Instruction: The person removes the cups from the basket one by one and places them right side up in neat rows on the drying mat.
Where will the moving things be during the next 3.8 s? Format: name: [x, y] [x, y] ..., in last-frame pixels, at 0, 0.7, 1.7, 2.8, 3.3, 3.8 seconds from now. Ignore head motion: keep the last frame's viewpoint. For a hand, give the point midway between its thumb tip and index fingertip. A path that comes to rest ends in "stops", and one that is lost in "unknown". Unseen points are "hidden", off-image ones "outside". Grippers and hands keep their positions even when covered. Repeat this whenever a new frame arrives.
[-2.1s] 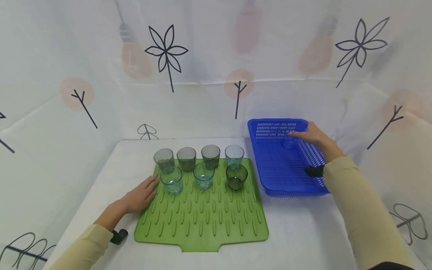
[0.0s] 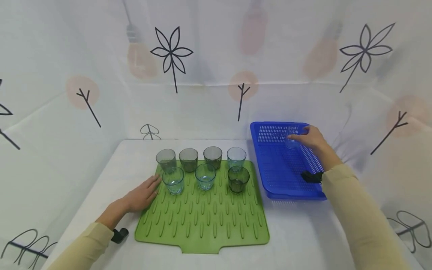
clear blue-tinted glass cup: [293, 138] [292, 138] [288, 144] [271, 161] [256, 168] [234, 188]
right hand: [305, 132] [303, 131] [299, 140] [279, 156] [262, 166] [240, 186]

